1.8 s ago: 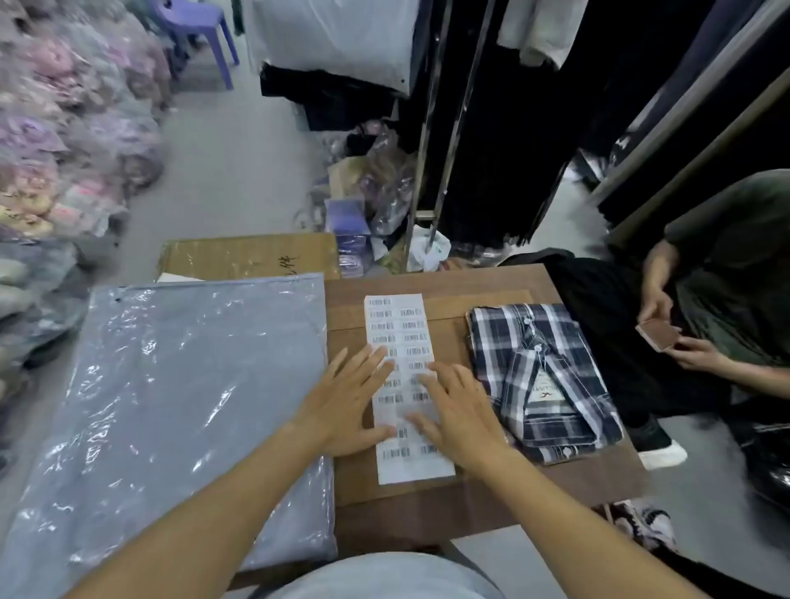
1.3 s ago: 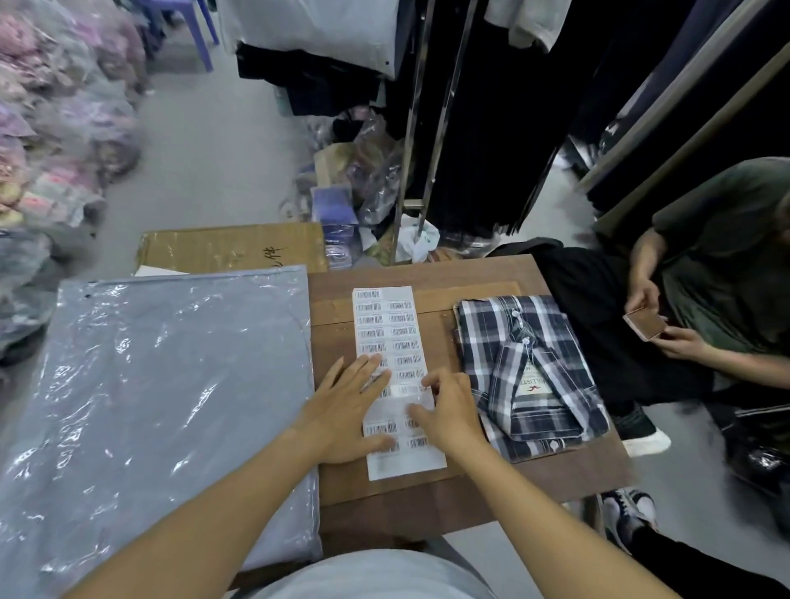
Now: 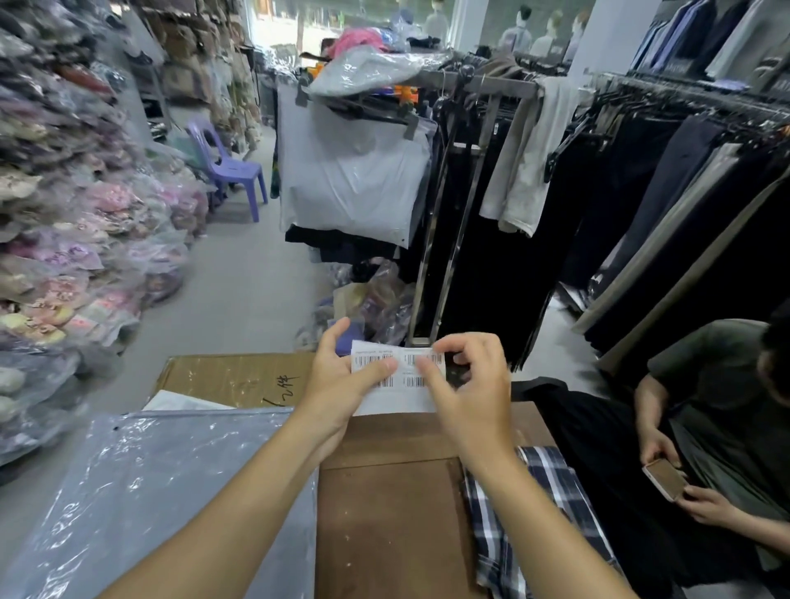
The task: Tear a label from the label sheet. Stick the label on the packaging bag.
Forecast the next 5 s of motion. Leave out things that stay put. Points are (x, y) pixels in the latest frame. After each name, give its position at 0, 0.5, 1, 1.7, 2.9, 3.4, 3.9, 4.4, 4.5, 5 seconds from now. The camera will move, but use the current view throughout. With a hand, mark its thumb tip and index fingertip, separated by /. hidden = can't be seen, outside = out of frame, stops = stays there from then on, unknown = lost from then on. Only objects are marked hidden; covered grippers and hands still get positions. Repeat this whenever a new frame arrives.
white barcode label sheet: (397, 375) (374, 354) (375, 358) (400, 465) (448, 522) stops
small barcode label: hidden hidden (409, 369) (461, 405) (394, 436) (374, 461) (348, 464) (357, 457) stops
gray plastic zip packaging bag: (167, 519) (167, 519) (167, 519) (167, 519) (200, 593) (250, 577) stops
left hand: (398, 365)/(351, 317) (394, 365)/(353, 314) (394, 373)/(358, 313) (396, 488)/(389, 453) (296, 579)/(287, 466) (356, 500)/(344, 483) (341, 462)/(350, 468) (346, 456)/(346, 449) (348, 455)/(345, 444) (347, 456)/(343, 442)
right hand: (421, 356)/(433, 348) (402, 366)/(401, 362) (406, 376)/(401, 377) (466, 404)/(466, 417) (400, 432)/(400, 446) (376, 469)/(372, 472) (357, 474)/(347, 469) (371, 465)/(372, 455) stops

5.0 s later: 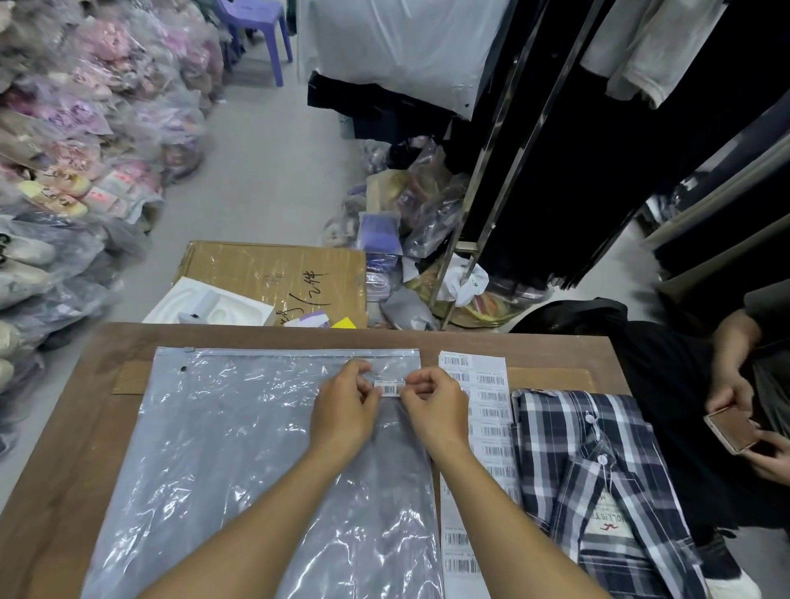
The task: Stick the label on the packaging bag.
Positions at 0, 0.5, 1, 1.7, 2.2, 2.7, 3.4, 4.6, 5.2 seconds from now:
small barcode label: (388, 389) (388, 387) (389, 386) (387, 386) outside stops
gray plastic zip packaging bag: (272, 479) (272, 479) (272, 479) (272, 479) (272, 479) (260, 507) (161, 450) (138, 462) (103, 503)
left hand: (377, 385)/(373, 367) (378, 387)/(364, 361) (380, 389)/(361, 365) (377, 373)/(360, 366) (326, 382)/(329, 375) (303, 440)/(290, 429) (338, 385)/(306, 385) (252, 365)/(266, 359) (288, 406)/(298, 407)
right hand: (405, 390)/(406, 383) (404, 389)/(406, 383) (396, 391)/(420, 387) (399, 377)/(426, 381) (373, 341)/(383, 348) (323, 374)/(322, 348) (311, 464)/(319, 445) (335, 391)/(345, 389) (356, 311)/(350, 337)

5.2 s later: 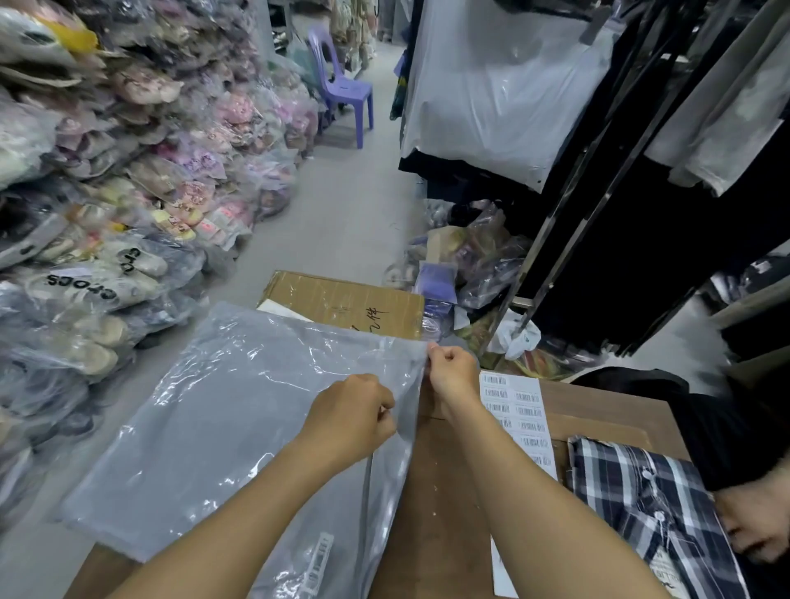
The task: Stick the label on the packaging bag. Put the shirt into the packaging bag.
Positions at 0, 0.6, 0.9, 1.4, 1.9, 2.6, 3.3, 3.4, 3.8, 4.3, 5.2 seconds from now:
gray plastic zip packaging bag: (253, 451) (278, 429) (276, 456) (415, 445) (415, 445) (415, 445) (415, 445) (282, 471) (277, 469) (267, 460) (255, 449)
folded plaid shirt: (654, 525) (654, 525) (654, 525) (647, 556) (663, 562) (655, 517) (528, 460) (527, 459) (511, 466) (468, 473) (423, 474)
left hand: (381, 407)/(386, 411) (335, 356)/(360, 342) (394, 406)/(401, 401) (588, 484)/(573, 505) (610, 511)/(585, 507) (591, 446)/(580, 455) (414, 441)/(397, 432) (403, 439)/(399, 441) (395, 426)/(391, 440) (370, 381)/(374, 371) (390, 400)/(398, 394)
right hand: (433, 341)/(426, 362) (394, 445)/(411, 403) (425, 421)/(429, 410) (688, 489)/(699, 492) (698, 519)/(713, 536) (671, 467)/(666, 454) (550, 422)/(557, 397) (549, 423)/(555, 397) (532, 425)/(535, 397) (459, 427)/(476, 370) (470, 454)/(501, 452)

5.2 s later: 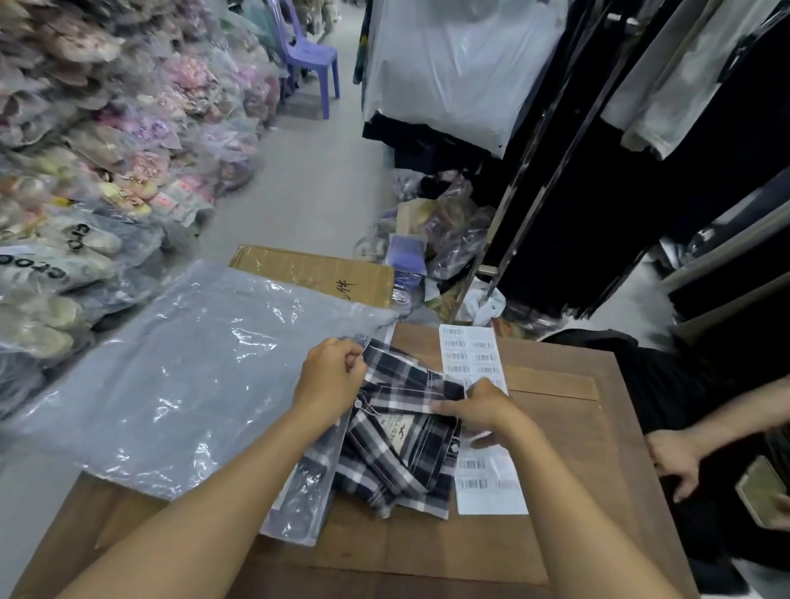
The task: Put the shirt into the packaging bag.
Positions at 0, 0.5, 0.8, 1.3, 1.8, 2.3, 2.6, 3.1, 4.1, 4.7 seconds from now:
gray plastic zip packaging bag: (210, 389) (218, 391) (214, 383) (232, 378) (248, 354) (258, 342) (259, 345) (272, 364) (294, 382) (297, 380)
folded plaid shirt: (389, 426) (330, 407) (232, 382) (250, 373) (250, 373) (250, 373) (250, 373) (250, 373) (250, 373) (304, 381)
left hand: (355, 358)/(363, 353) (357, 358)/(362, 350) (349, 360)/(359, 353) (365, 379)/(372, 377) (390, 304)/(398, 299) (388, 285)/(390, 293) (380, 281)/(387, 292) (383, 280)/(396, 290) (385, 272)/(394, 278) (362, 320)/(352, 304)
right hand: (432, 405)/(463, 404) (388, 382)/(408, 370) (337, 374)/(328, 371) (405, 317)/(400, 328) (403, 315)/(396, 322) (392, 302)/(392, 311) (384, 338)/(386, 343) (377, 388)/(378, 394) (368, 522)/(372, 523) (393, 486)/(390, 491)

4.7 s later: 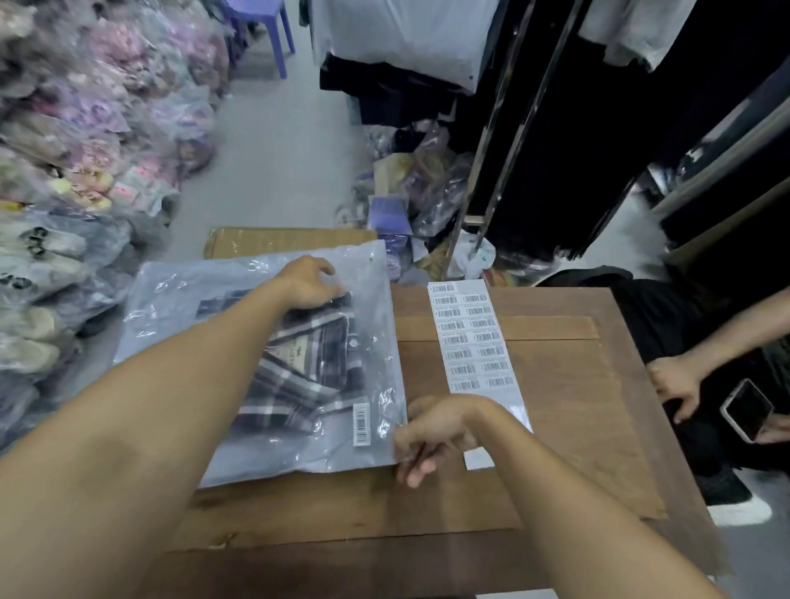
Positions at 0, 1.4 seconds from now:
gray plastic zip packaging bag: (265, 364) (359, 354)
folded plaid shirt: (290, 361) (367, 325)
left hand: (344, 289)/(332, 273) (253, 314)/(252, 312)
right hand: (396, 452)/(394, 457) (463, 306)/(471, 308)

